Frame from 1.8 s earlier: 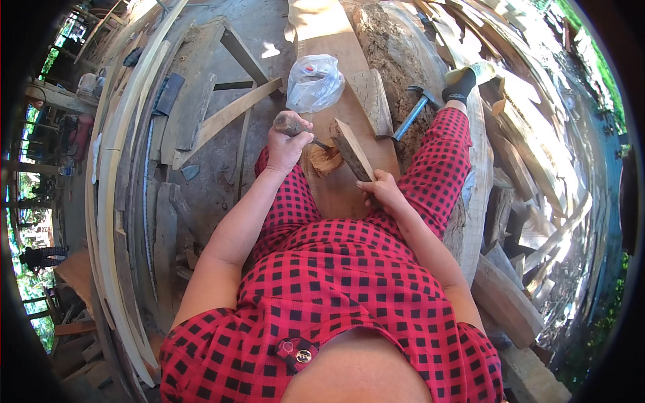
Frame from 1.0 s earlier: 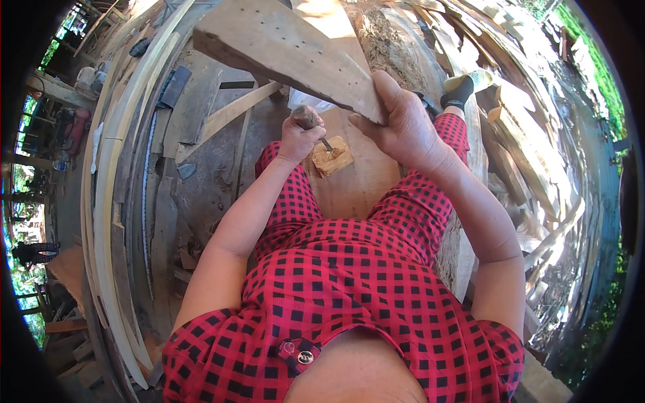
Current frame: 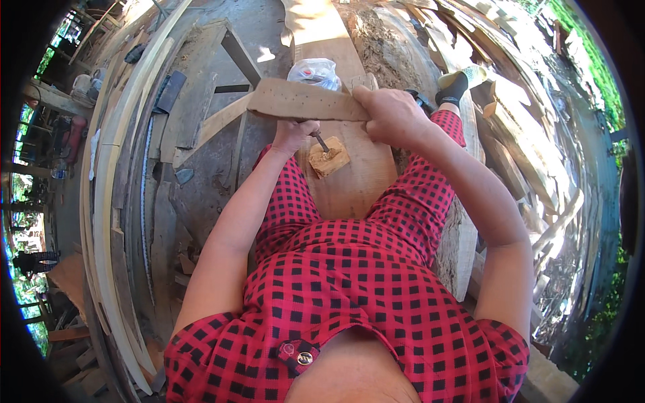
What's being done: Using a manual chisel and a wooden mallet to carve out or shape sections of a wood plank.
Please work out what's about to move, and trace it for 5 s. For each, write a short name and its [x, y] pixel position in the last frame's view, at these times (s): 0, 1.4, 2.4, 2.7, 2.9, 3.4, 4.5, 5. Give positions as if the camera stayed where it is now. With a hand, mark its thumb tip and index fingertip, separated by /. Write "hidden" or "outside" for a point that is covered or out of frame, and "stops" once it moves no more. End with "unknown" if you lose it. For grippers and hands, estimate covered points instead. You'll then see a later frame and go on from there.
wooden-handled chisel: [316, 136] [301, 118] [284, 159] [296, 143] [310, 131] [325, 127] [332, 144] [329, 127]
tapered wooden mallet block: [308, 103] [318, 79] [349, 156] [349, 155] [361, 152] [362, 149] [351, 122] [369, 83]
left hand: [317, 125]/[314, 117] [305, 110]/[304, 106] [274, 151]/[270, 152] [301, 138]/[293, 130] [318, 137]/[316, 121] [329, 138]/[335, 127] [332, 149]/[341, 136] [332, 143]/[339, 132]
right hand: [374, 117]/[368, 103] [355, 127]/[364, 115] [349, 179]/[353, 178] [351, 175]/[355, 178] [357, 170]/[360, 175] [359, 165]/[361, 171] [398, 157]/[413, 144] [410, 142]/[426, 128]

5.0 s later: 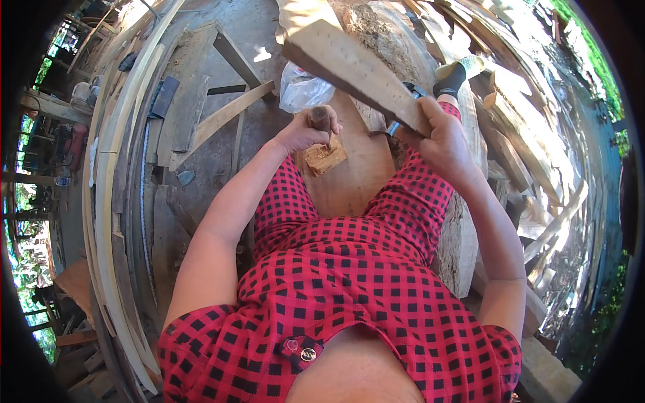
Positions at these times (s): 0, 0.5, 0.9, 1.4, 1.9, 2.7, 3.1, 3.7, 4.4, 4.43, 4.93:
wooden-handled chisel: [322, 124] [326, 124] [326, 122] [330, 128] [331, 125] [332, 124] [335, 123] [343, 119] [346, 118] [347, 117] [338, 137]
tapered wooden mallet block: [358, 78] [358, 53] [358, 62] [357, 107] [356, 100] [358, 98] [360, 104] [399, 75] [401, 72] [402, 74] [378, 113]
left hand: [326, 140]/[333, 129] [327, 138]/[337, 125] [328, 136]/[336, 124] [332, 137]/[342, 126] [332, 138]/[340, 126] [338, 137]/[341, 128] [339, 136]/[342, 126] [344, 136]/[351, 124] [348, 132]/[353, 126] [348, 132]/[353, 126] [354, 137]/[359, 129]
right hand: [403, 136]/[419, 121] [396, 127]/[413, 114] [399, 135]/[415, 122] [395, 153]/[407, 137] [399, 144]/[413, 127] [399, 151]/[414, 135] [396, 156]/[412, 140] [403, 144]/[421, 137] [407, 148]/[419, 142] [405, 150]/[419, 144] [402, 160]/[418, 154]

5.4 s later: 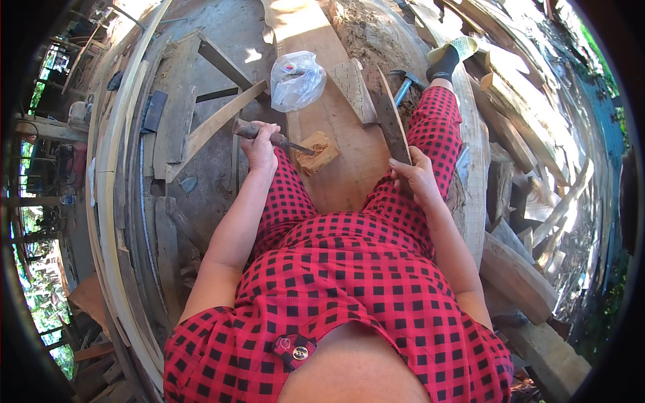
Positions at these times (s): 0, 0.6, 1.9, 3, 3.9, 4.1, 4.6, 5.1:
wooden-handled chisel: [274, 138] [299, 124] [331, 112] [341, 109] [279, 125] [291, 119] [302, 112] [310, 110]
tapered wooden mallet block: [391, 119] [387, 119] [360, 82] [387, 83] [398, 109] [394, 111] [394, 90] [330, 79]
left hand: [276, 126]/[267, 123] [310, 115]/[304, 109] [345, 123]/[340, 118] [351, 124]/[355, 108] [283, 109]/[278, 114] [302, 105]/[297, 110] [319, 112]/[312, 112] [327, 119]/[320, 115]
right hand: [393, 160]/[397, 157] [389, 161]/[394, 158] [390, 142]/[407, 130] [398, 149]/[412, 142] [398, 153]/[406, 153] [397, 154]/[406, 155] [398, 144]/[408, 144] [380, 134]/[394, 120]

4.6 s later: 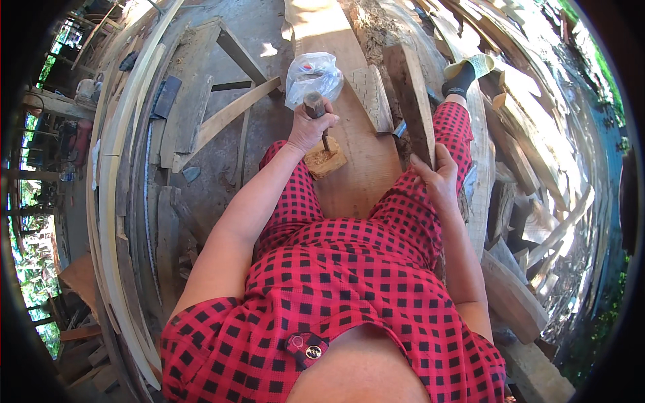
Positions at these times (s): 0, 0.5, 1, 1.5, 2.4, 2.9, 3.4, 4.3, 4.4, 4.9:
wooden-handled chisel: [319, 115] [326, 113] [334, 115] [337, 118] [278, 141] [282, 151] [292, 159] [283, 162] [290, 164] [287, 156]
tapered wooden mallet block: [413, 103] [353, 86] [384, 55] [377, 90] [393, 128] [389, 130] [390, 129] [289, 146] [290, 144] [317, 120]
left hand: [335, 117]/[328, 116] [343, 125]/[336, 120] [347, 131]/[342, 124] [349, 134]/[345, 128] [281, 133]/[271, 128] [286, 143]/[280, 141] [300, 155]/[295, 151] [301, 154]/[295, 147] [301, 153]/[296, 147] [296, 152]/[290, 148]
right hand: [412, 157]/[421, 158] [397, 147]/[413, 134] [403, 137]/[423, 125] [402, 153]/[417, 145] [399, 171]/[407, 171] [396, 172]/[407, 174] [396, 172]/[407, 174] [350, 153]/[347, 135] [356, 147]/[352, 131] [370, 158]/[379, 141]

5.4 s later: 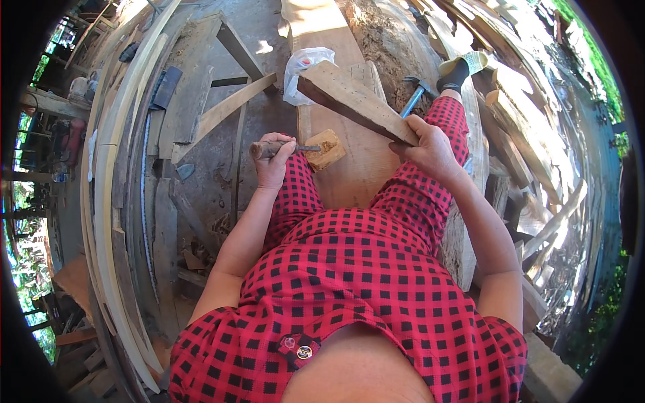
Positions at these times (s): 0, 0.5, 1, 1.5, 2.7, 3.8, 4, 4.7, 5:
wooden-handled chisel: [285, 149] [283, 147] [281, 144] [292, 145] [279, 142] [274, 145] [276, 143] [270, 135] [277, 144]
tapered wooden mallet block: [356, 103] [332, 96] [253, 116] [220, 133] [221, 117] [256, 112] [239, 119] [347, 120] [369, 134]
left hand: [291, 144]/[286, 139] [290, 142]/[285, 139] [292, 139]/[288, 138] [291, 141]/[287, 134] [285, 135]/[282, 134] [277, 139]/[272, 136] [276, 136]/[271, 132] [271, 131]/[264, 127] [279, 140]/[273, 134]
right hand: [393, 147]/[406, 136] [376, 141]/[390, 124] [328, 126]/[323, 105] [310, 129]/[300, 110] [314, 115]/[304, 101] [319, 120]/[317, 102] [314, 125]/[310, 110] [379, 158]/[392, 148] [391, 173]/[404, 168]

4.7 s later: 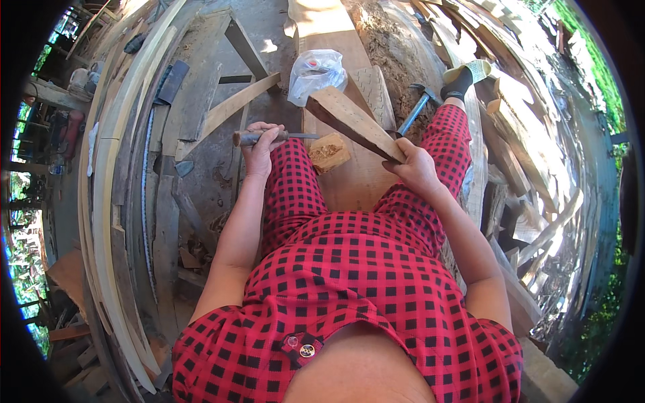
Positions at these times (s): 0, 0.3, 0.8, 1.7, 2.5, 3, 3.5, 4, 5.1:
wooden-handled chisel: [276, 136] [283, 145] [284, 147] [286, 146] [303, 149] [284, 149] [290, 150] hidden [289, 152]
tapered wooden mallet block: [355, 124] [375, 139] [369, 141] [302, 95] [279, 136] [285, 115] [237, 121] [242, 143] [297, 107]
left hand: [277, 132]/[271, 127] [286, 141]/[279, 135] [287, 143]/[281, 139] [294, 142]/[288, 138] [293, 146]/[287, 139] [291, 144]/[285, 140] [297, 148]/[293, 142] stops
right hand: [386, 163]/[398, 154] [396, 178]/[408, 173] [392, 179]/[402, 172] [358, 143]/[370, 127] [348, 135]/[337, 119] [345, 134]/[352, 112] [319, 138]/[320, 111] [324, 143]/[321, 126] [359, 137]/[365, 118]

